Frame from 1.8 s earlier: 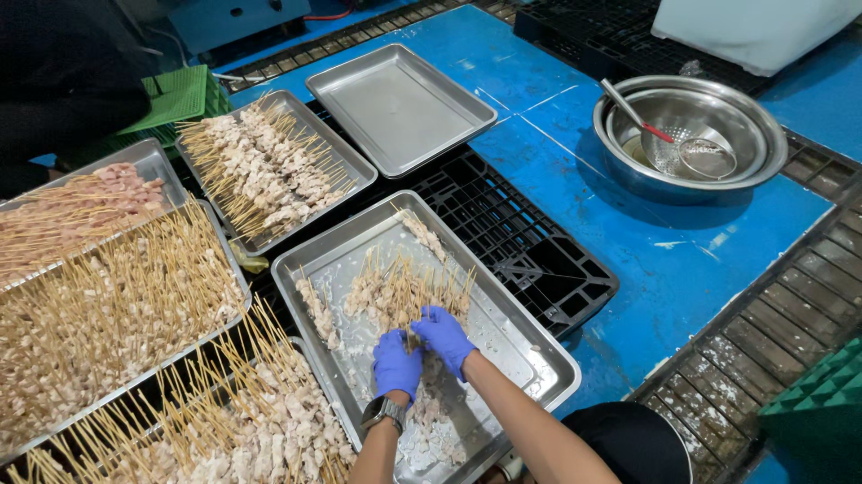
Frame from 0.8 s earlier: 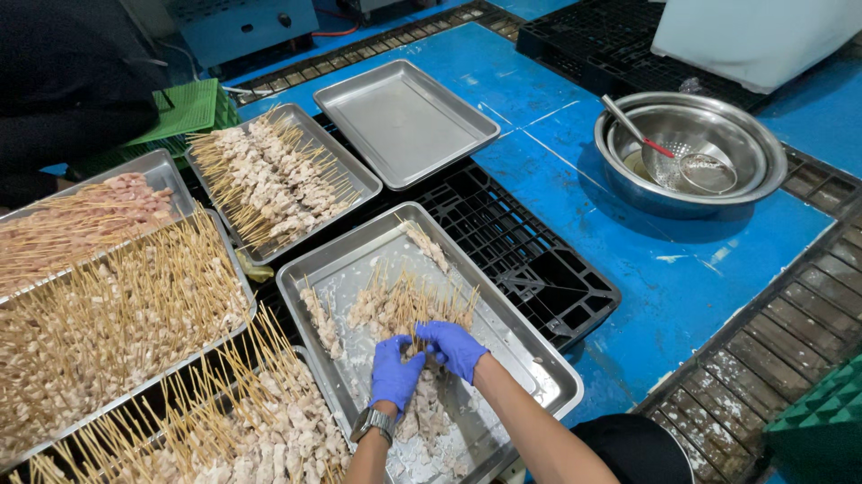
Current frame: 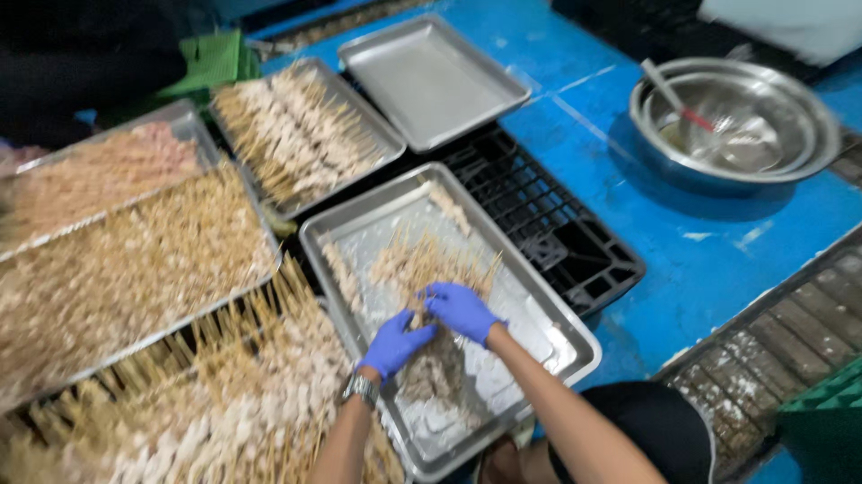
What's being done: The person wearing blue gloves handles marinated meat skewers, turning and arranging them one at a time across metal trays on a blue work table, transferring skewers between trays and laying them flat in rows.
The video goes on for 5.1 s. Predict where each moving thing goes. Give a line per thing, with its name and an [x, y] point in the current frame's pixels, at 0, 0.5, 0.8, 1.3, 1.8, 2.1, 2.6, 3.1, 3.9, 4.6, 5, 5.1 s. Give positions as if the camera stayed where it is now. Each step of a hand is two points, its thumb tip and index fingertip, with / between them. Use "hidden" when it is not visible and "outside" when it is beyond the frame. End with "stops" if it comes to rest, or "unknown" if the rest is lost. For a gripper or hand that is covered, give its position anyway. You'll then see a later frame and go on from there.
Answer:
bunch of floured meat skewers: [426, 327] [425, 344] [423, 342] [425, 350] [422, 354] [410, 352] [416, 354] [404, 354] [415, 350] stops
left hand: [432, 329]/[423, 316] [429, 346]/[427, 337] [421, 342]/[423, 337] [424, 355]/[417, 337] [413, 363]/[416, 339] [417, 356]/[410, 343] [417, 357]/[409, 342] [405, 347]/[399, 336] [416, 352]/[403, 319] [410, 344]/[409, 343] [413, 338]/[406, 341] [405, 334]/[403, 335]
right hand: [427, 305]/[421, 298] [435, 321]/[429, 306] [467, 298]/[460, 294] [425, 336]/[427, 330] [457, 297]/[459, 300] [415, 346]/[423, 334] [413, 344]/[422, 337] [403, 341]/[405, 329] [415, 329]/[417, 322] [414, 314]/[414, 308] [424, 309]/[421, 315] [430, 302]/[429, 311]

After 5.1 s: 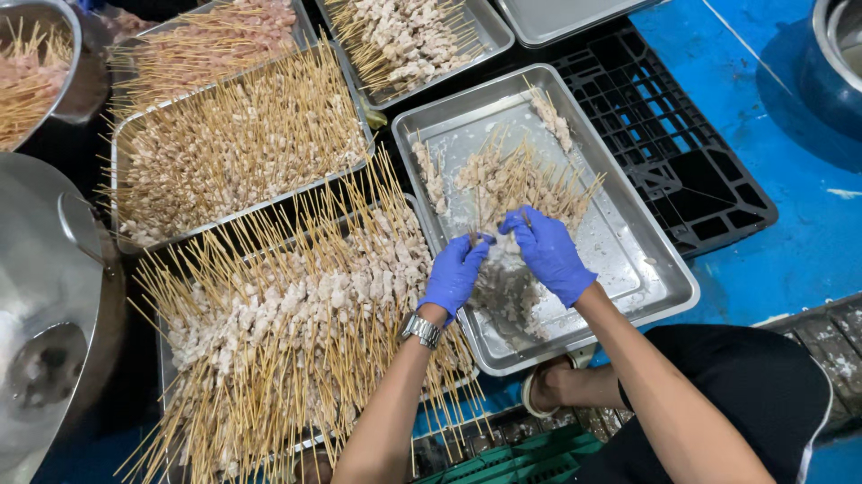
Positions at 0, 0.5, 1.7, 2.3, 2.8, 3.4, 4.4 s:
bunch of floured meat skewers: [493, 255] [495, 260] [488, 253] [497, 249] [496, 244] [474, 259] [495, 252]
left hand: [482, 245]/[478, 246] [491, 259]/[486, 248] [476, 247]/[477, 240] [456, 243]/[465, 235] [448, 234]/[455, 226] [470, 241]/[465, 238] [483, 242]/[482, 235]
right hand: [515, 217]/[510, 225] [496, 225]/[492, 227] [495, 228]/[500, 230] [535, 204]/[541, 203] [534, 196]/[534, 198] [471, 247]/[477, 243] [494, 221]/[494, 224]

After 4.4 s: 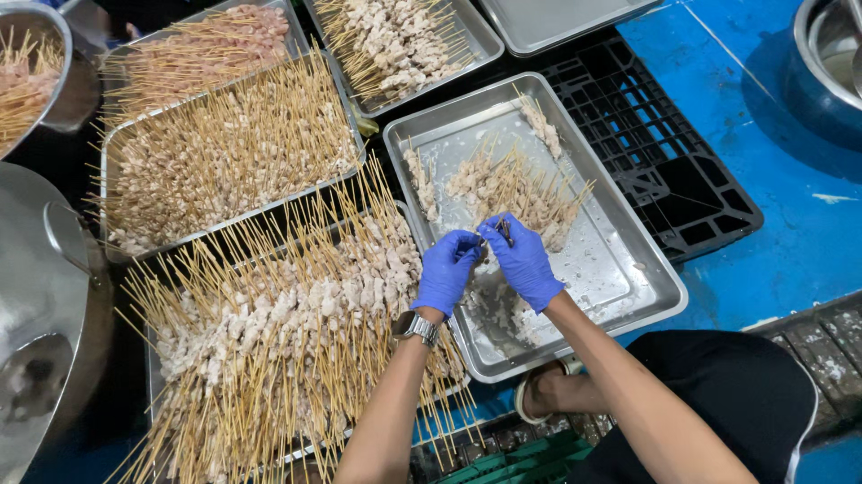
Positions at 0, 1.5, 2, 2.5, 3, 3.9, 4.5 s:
bunch of floured meat skewers: [486, 258] [558, 254] [532, 263] [517, 267] [522, 254] [337, 242] [358, 281]
left hand: [474, 248]/[474, 241] [507, 271]/[505, 264] [511, 280]/[514, 274] [505, 275]/[505, 263] [498, 287]/[493, 271] [304, 242]/[343, 248] [338, 248]/[330, 254]
right hand: [485, 227]/[485, 230] [575, 198]/[577, 223] [519, 235]/[535, 235] [494, 259]/[509, 248] [530, 218]/[528, 227] [335, 203]/[336, 214] [349, 332]/[339, 303]

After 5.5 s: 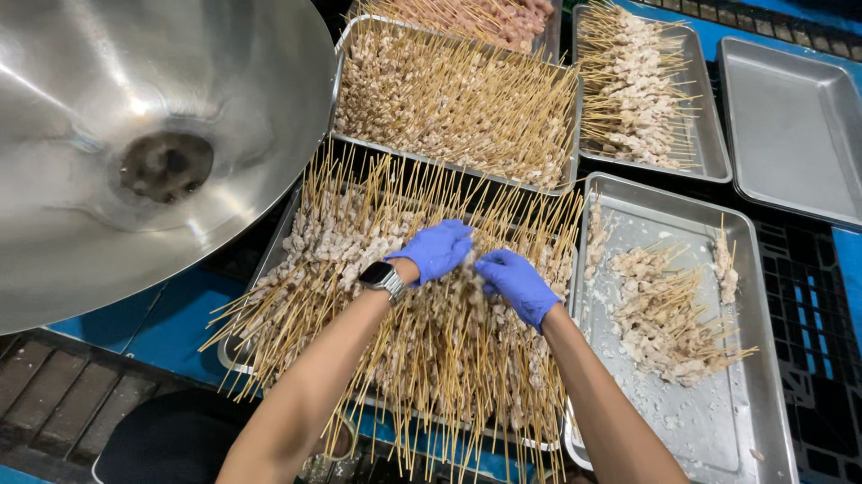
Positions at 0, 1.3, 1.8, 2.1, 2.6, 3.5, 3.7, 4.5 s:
bunch of floured meat skewers: [690, 362] [672, 356] [651, 375] [642, 396] [671, 387] [614, 357] stops
left hand: [469, 244]/[468, 233] [487, 274]/[481, 246] [608, 314]/[588, 283] [607, 401]/[626, 354] [665, 403]/[665, 374] [613, 353]/[618, 335] [618, 360]/[623, 342] [609, 366]/[606, 350]
right hand: [479, 262]/[477, 266] [704, 351]/[703, 320] [676, 402]/[684, 374] [668, 432]/[667, 430] [700, 383]/[679, 375] [679, 360]/[665, 356] [640, 361]/[636, 357] [633, 348]/[625, 346]

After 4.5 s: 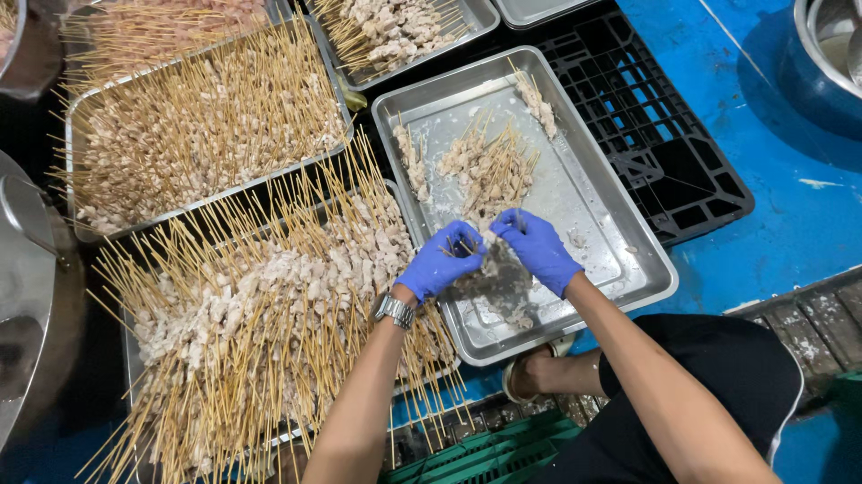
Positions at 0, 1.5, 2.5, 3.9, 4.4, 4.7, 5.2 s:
left hand: [482, 259]/[476, 245] [465, 249]/[467, 239] [477, 259]/[469, 250] [467, 233]/[460, 242] [460, 225]/[455, 239] [463, 234]/[451, 241] [466, 266]/[459, 252]
right hand: [498, 228]/[496, 228] [529, 210]/[525, 209] [499, 244]/[501, 239] [492, 224]/[492, 232] [499, 217]/[494, 221] [480, 237]/[477, 232] [501, 223]/[496, 224]

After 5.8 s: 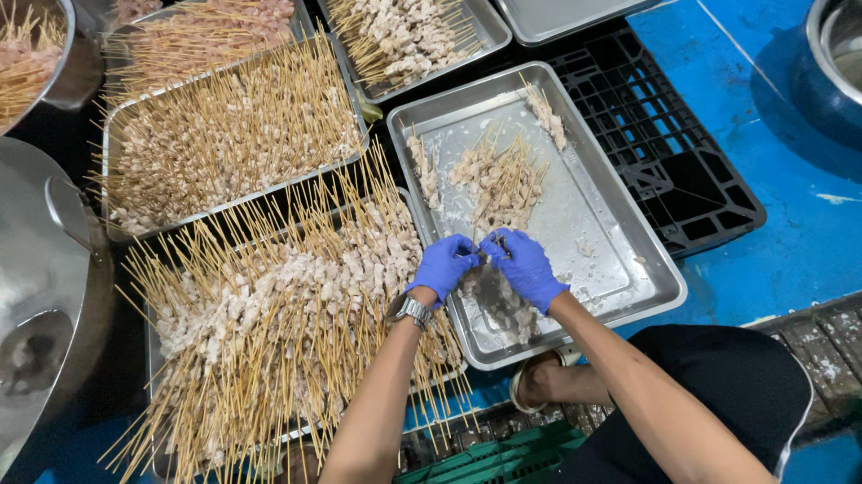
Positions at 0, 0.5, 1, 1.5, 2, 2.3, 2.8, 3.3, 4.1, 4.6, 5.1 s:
bunch of floured meat skewers: [485, 269] [485, 266] [496, 265] [496, 267] [510, 256] [529, 260] [527, 260] [536, 262] [546, 259] [456, 196] [402, 258]
left hand: [477, 261]/[473, 252] [471, 257]/[466, 250] [471, 248]/[467, 246] [491, 261]/[481, 253] [511, 287]/[480, 267] [545, 307]/[530, 298] [517, 308]/[503, 296] [502, 288]/[490, 281] [334, 262]/[334, 251] [329, 237]/[336, 235] [390, 226]/[379, 230]
right hand: [483, 246]/[489, 247] [497, 235]/[498, 240] [506, 228]/[506, 232] [490, 252]/[495, 247] [516, 222]/[520, 223] [532, 206]/[534, 213] [534, 207]/[543, 213] [536, 221]/[547, 224] [569, 240]/[580, 241] [478, 183]/[484, 178] [399, 278]/[401, 271]

